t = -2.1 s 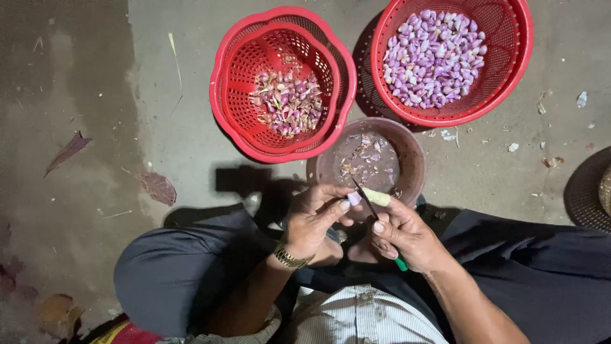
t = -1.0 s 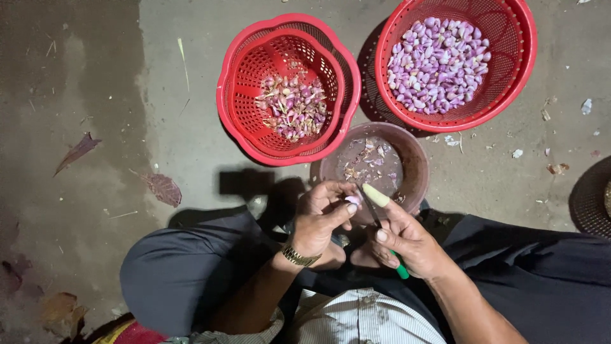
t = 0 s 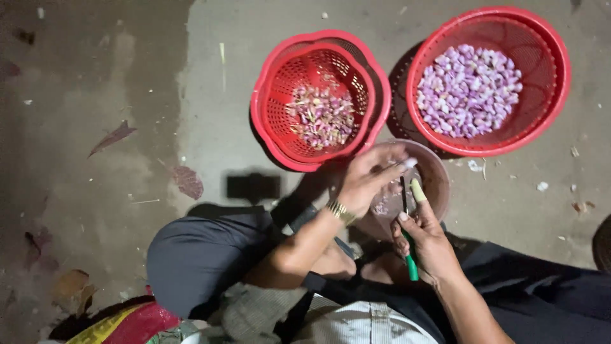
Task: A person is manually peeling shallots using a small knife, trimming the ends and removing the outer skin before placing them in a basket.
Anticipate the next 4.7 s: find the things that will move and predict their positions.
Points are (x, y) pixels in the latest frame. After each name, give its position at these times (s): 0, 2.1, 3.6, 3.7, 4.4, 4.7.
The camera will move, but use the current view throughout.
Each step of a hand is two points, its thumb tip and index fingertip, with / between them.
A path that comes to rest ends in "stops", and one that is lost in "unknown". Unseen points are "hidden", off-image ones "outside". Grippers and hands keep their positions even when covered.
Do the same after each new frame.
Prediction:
small knife with green handle: (408, 227) (393, 242) (418, 222) (416, 221) (409, 216) (409, 210)
left hand: (402, 171)/(402, 148) (406, 200)/(405, 196) (379, 224)/(380, 223) (381, 223)/(382, 223) (394, 226)/(395, 228) (390, 226)/(389, 227)
right hand: (401, 219)/(411, 180) (391, 254)/(388, 216) (410, 218)/(424, 179) (408, 218)/(423, 179) (399, 224)/(413, 180) (402, 229)/(409, 179)

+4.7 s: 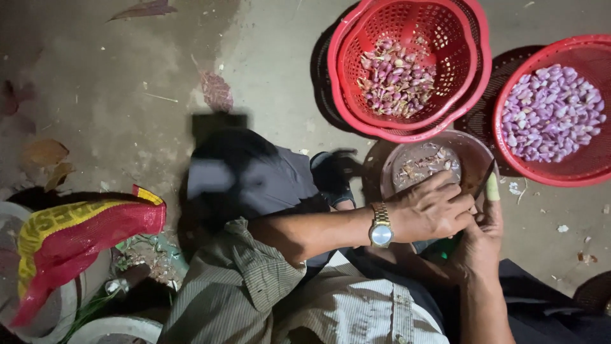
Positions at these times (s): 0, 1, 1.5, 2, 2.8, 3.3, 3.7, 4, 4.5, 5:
small knife with green handle: (474, 204) (472, 220) (484, 215) (500, 210) (472, 232) (470, 227) (467, 226) (471, 229) (469, 228) (459, 227)
small pink shallot with pale tip: hidden hidden (463, 204) (461, 201) (444, 192) (439, 192) (462, 198) (457, 194) (447, 187) (450, 196)
left hand: (459, 212)/(459, 213) (481, 229)/(471, 214) (464, 203)/(464, 202) (448, 204)/(447, 194) (448, 195)/(448, 178) (441, 200)/(437, 189) (465, 204)/(462, 198) (456, 198)/(452, 189) (447, 191)/(438, 182) (450, 206)/(451, 196)
right hand: (458, 220)/(488, 174) (461, 208)/(495, 180) (460, 214)/(508, 183) (468, 212)/(517, 180) (469, 234)/(481, 197) (466, 238)/(471, 197) (461, 234)/(466, 196) (468, 227)/(471, 198) (464, 228)/(474, 193) (455, 227)/(458, 196)

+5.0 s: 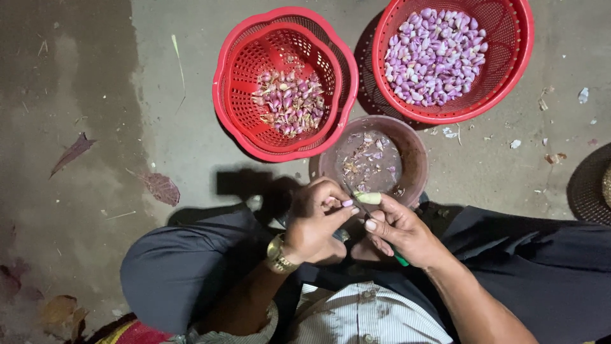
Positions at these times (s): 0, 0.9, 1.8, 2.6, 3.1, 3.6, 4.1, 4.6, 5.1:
small pink shallot with pale tip: (347, 203) (349, 191) (352, 196) (348, 191) (350, 195) (350, 194) (351, 191) (347, 189) (345, 191)
left hand: (353, 210)/(347, 203) (350, 192)/(346, 187) (358, 202)/(347, 190) (350, 196)/(345, 181) (355, 198)/(345, 186) (355, 196)/(346, 183) (347, 195)/(346, 181) (345, 194)/(342, 180) (349, 198)/(343, 187)
right hand: (371, 224)/(359, 195) (379, 218)/(370, 186) (372, 221)/(363, 193) (377, 219)/(369, 185) (372, 225)/(361, 192) (373, 228)/(363, 189) (378, 218)/(369, 186) (375, 224)/(363, 186) (370, 229)/(358, 193)

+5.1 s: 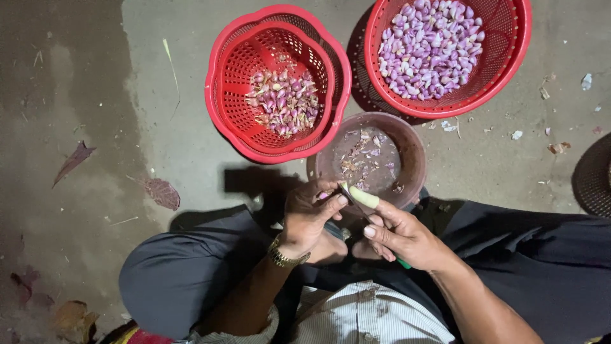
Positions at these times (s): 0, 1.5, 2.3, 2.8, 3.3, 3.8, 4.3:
small knife with green handle: (370, 223) (386, 207) (381, 214) (367, 222) (372, 214) (362, 220) (361, 218)
small purple shallot: (323, 195) (326, 189) (335, 193) (340, 195) (340, 195) (339, 198) (340, 200)
left hand: (346, 197)/(341, 186) (342, 195)/(342, 181) (346, 186)/(347, 173) (336, 197)/(331, 186) (341, 200)/(332, 190) stops
right hand: (368, 229)/(355, 192) (379, 200)/(375, 170) (377, 205)/(367, 176) (369, 219)/(354, 185) (366, 221)/(353, 189) (364, 229)/(353, 191) (364, 229)/(352, 191)

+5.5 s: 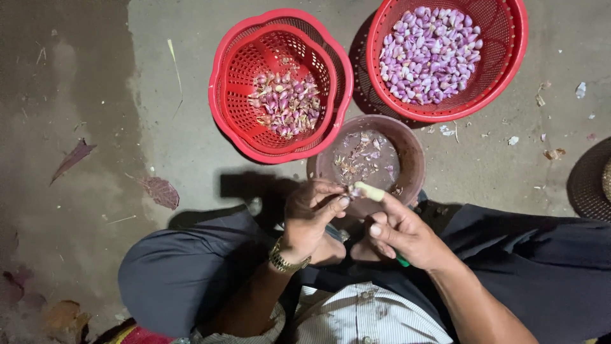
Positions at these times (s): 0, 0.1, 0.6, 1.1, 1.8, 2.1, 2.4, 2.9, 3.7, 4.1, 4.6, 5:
left hand: (348, 198)/(340, 190) (348, 201)/(338, 193) (356, 206)/(348, 202) (347, 197)/(342, 189) (347, 204)/(340, 193) (349, 202)/(343, 192) (347, 201)/(339, 191) (348, 202)/(346, 190) (352, 205)/(348, 188) (353, 206)/(346, 193) (348, 203)/(342, 193) (348, 201)/(344, 192)

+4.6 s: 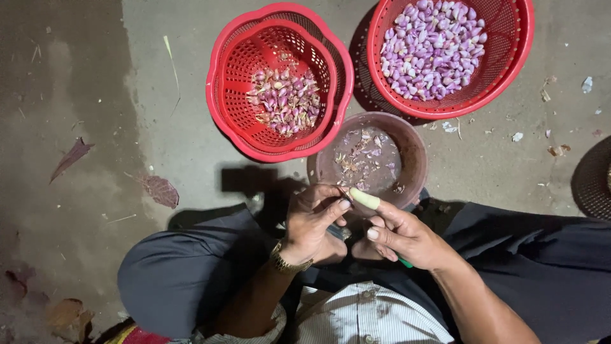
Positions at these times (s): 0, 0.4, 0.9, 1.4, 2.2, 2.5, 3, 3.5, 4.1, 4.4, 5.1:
small knife with green handle: (372, 223) (374, 222) (376, 217) (379, 213) (384, 206) (384, 205) (381, 205) (390, 225) (423, 257) (393, 266) (387, 243)
small purple shallot: (346, 198) (347, 196) (346, 194) (344, 195) (343, 192) (381, 123) hidden hidden hidden hidden hidden
unpeeled shallots: hidden hidden hidden hidden hidden hidden hidden hidden (374, 236) (347, 283) (338, 261)
left hand: (347, 203)/(341, 193) (347, 201)/(343, 191) (345, 199)/(344, 185) (343, 200)/(341, 189) (342, 193)/(339, 185) (361, 125)/(358, 112) (284, 106)/(286, 101) (291, 91)/(296, 90) (371, 241)/(365, 211) (352, 291)/(343, 262) (352, 266)/(356, 248)
right hand: (370, 232)/(356, 193) (372, 223)/(358, 190) (371, 216)/(362, 187) (375, 211)/(368, 180) (378, 199)/(373, 167) (380, 185)/(374, 181) (364, 206)/(370, 177) (369, 222)/(385, 168) (367, 276)/(439, 199) (354, 295)/(393, 228) (374, 267)/(384, 202)

